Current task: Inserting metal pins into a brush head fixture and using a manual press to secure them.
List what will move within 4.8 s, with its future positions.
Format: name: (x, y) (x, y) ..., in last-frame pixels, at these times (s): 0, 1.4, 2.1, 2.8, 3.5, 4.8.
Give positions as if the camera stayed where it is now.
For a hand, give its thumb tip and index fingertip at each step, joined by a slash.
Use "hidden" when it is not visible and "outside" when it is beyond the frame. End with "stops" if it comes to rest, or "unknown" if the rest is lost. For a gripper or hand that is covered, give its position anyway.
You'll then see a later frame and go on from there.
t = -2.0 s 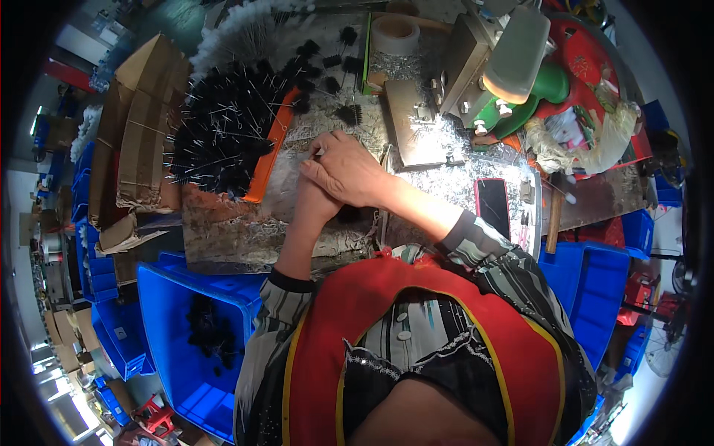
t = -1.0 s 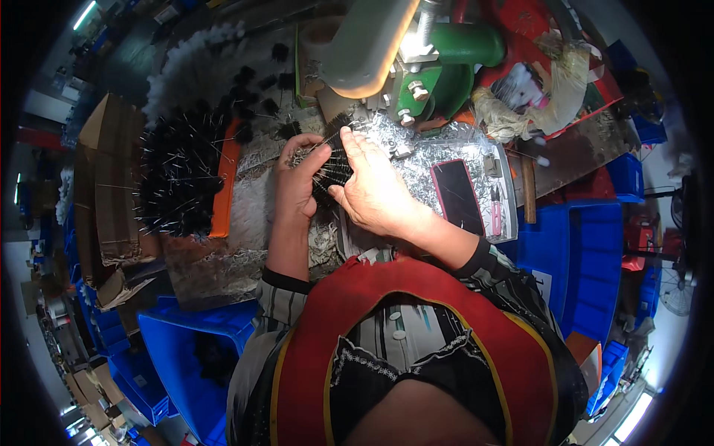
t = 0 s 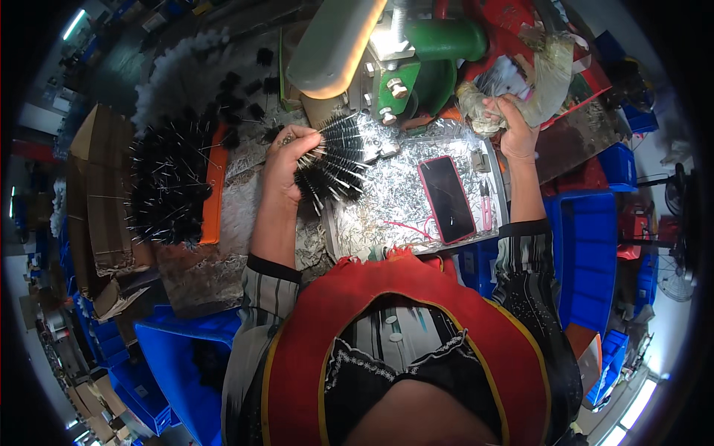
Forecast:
bundle of black wire brushes: (331, 158) (326, 150) (327, 150) (331, 141) (329, 147) (334, 141)
left hand: (315, 137)/(312, 135) (314, 129)/(307, 124) (317, 127)/(310, 124) (319, 122)/(310, 121) (318, 128)/(310, 120) (320, 119)/(311, 114)
right hand: (500, 99)/(495, 98) (525, 62)/(528, 80) (518, 78)/(516, 85) (501, 97)/(500, 95) (524, 65)/(523, 74) (500, 95)/(501, 94)

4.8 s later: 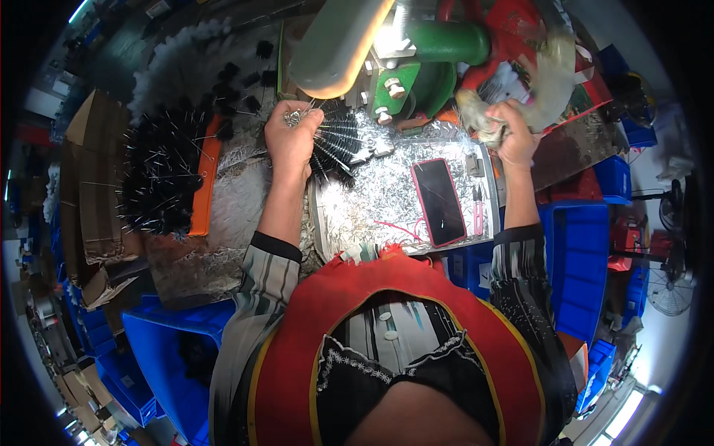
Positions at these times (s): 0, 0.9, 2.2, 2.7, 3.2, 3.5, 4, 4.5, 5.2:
left hand: (317, 114)/(309, 109) (310, 119)/(300, 112) (309, 112)/(294, 103) (313, 108)/(298, 99) (307, 104)/(291, 100) (306, 97)/(292, 93) (320, 101)/(298, 93) (321, 113)/(297, 99) (309, 110)/(284, 104)
right hand: (502, 101)/(503, 101) (504, 100)/(505, 100) (521, 84)/(515, 91) (523, 76)/(517, 83) (530, 69)/(529, 80) (533, 49)/(536, 68) (502, 99)/(501, 102) (532, 66)/(528, 77) (530, 70)/(529, 85)

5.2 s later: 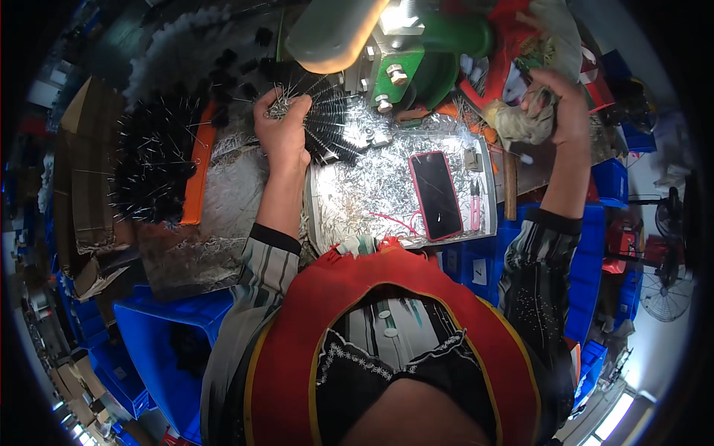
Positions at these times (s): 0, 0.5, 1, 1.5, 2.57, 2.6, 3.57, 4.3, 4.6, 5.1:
bundle of black wire brushes: (321, 116) (330, 120) (329, 118) (323, 118) (320, 114) (320, 114) (319, 114) (284, 137) (263, 186) (177, 188)
red press handwheel with cloth-wrapped rim: (522, 62) (524, 61) (523, 64) (520, 60) (521, 64) (522, 64) (520, 59) (511, 42) stops
left hand: (306, 99)/(280, 91) (317, 101)/(293, 87) (317, 102)/(300, 84) (311, 99)/(295, 82) (309, 95)/(293, 83) (310, 94)/(294, 82) (309, 103)/(300, 91) (282, 143)/(277, 125) (277, 188)/(274, 156) (233, 180)/(212, 168)
right hand: (534, 67)/(532, 82) (506, 98)/(503, 108) (532, 72)/(528, 84) (512, 92)/(508, 100) (531, 72)/(530, 88) (532, 70)/(533, 87) (513, 92)/(513, 92) (354, 163)/(358, 141) (293, 175)/(285, 167) (156, 188)/(163, 182)

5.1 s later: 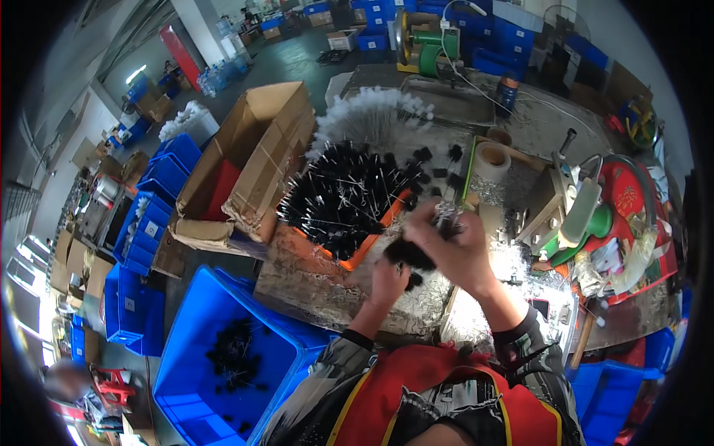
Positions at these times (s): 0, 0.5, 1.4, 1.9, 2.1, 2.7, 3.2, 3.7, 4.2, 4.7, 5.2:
bundle of black wire brushes: hidden hidden (416, 275) (405, 277) (402, 279) (399, 278) (392, 275) (411, 271) (407, 270) (407, 270) (434, 272)
few loose black brushes: hidden (451, 226) (440, 226) (416, 201) (406, 206) (402, 249) (420, 245) hidden hidden hidden hidden
small bunch of black brushes: (454, 182) (454, 182) (454, 182) (454, 182) (454, 182) (454, 182) (454, 182) (446, 175) (435, 184) (457, 208) (452, 273)
left hand: (409, 253)/(403, 235) (403, 253)/(392, 230) (422, 263)/(431, 249) (413, 267)/(414, 262) (414, 268)/(415, 264) (409, 268)/(407, 264) (397, 263)/(398, 252) (419, 261)/(417, 253) (420, 260)/(418, 255) (420, 259)/(417, 254) (441, 269)/(443, 250)
right hand: (412, 228)/(416, 228) (358, 277)/(356, 254) (440, 240)/(443, 241) (414, 191)/(409, 199) (409, 197)/(406, 197) (415, 263)/(415, 259) (430, 262)/(429, 257) (436, 184)/(441, 193) (443, 191)/(445, 192) (455, 206)/(449, 221) (443, 262)/(444, 280)

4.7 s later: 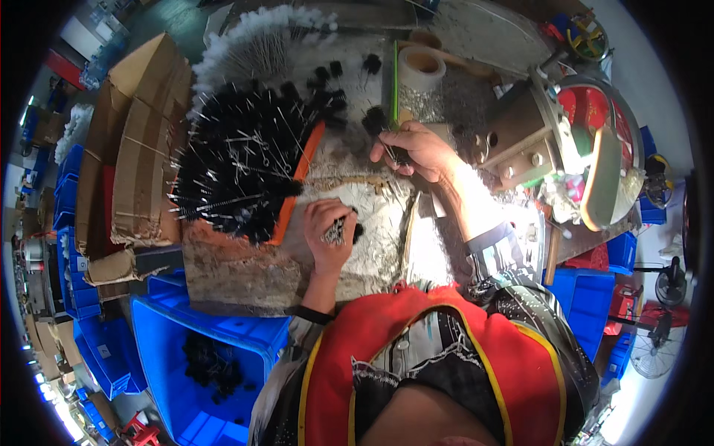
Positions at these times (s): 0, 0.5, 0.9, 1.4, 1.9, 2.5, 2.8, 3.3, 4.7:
red press handwheel with cloth-wrapped rim: (594, 151) (594, 151) (594, 151) (594, 151) (594, 151) (594, 151) (594, 151) (595, 158) (597, 170)
bundle of black wire brushes: (343, 231) (377, 227) (358, 226) (357, 221) (355, 229) (418, 196) (418, 204) (411, 202) (429, 197)
small bunch of black brushes: (386, 136) (405, 229) hidden hidden hidden hidden hidden hidden hidden
left hand: (353, 212)/(349, 208) (384, 219)/(381, 196) (366, 195)/(365, 187) (375, 215)/(361, 190) (375, 219)/(367, 199) (403, 178)/(398, 167) (411, 181)/(402, 167) (409, 188)/(404, 171) (428, 177)/(427, 162)
right hand: (383, 134)/(379, 155) (386, 215)/(394, 237) (380, 212)/(381, 204) (342, 224)/(348, 210) (340, 242)/(347, 228) (418, 226)/(432, 192) (491, 224)/(491, 209) (568, 206)/(570, 197) (577, 195)/(576, 194)

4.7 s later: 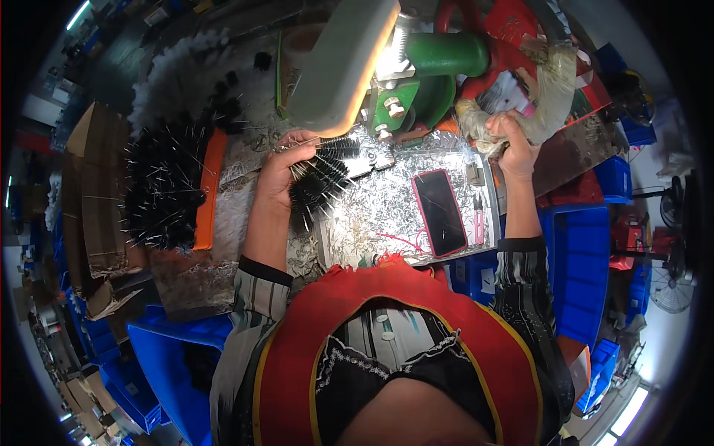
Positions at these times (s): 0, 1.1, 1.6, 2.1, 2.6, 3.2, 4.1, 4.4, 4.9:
bundle of black wire brushes: (320, 169) (324, 160) (317, 160) (318, 156) (326, 162) (319, 159) (325, 147) (338, 156) (330, 150)
left hand: (312, 150)/(309, 136) (315, 137)/(306, 124) (306, 139)/(299, 126) (301, 138)/(294, 127) (318, 144)/(311, 129) (309, 136)/(301, 125) (307, 121)/(297, 113) (329, 131)/(314, 116) (317, 128)/(304, 119)
right hand: (505, 116)/(504, 115) (529, 79)/(527, 90) (514, 102)/(511, 106) (509, 105)/(507, 114) (498, 115)/(496, 121) (528, 83)/(525, 89) (507, 109)/(507, 114) (494, 113)/(495, 115) (532, 73)/(532, 84)

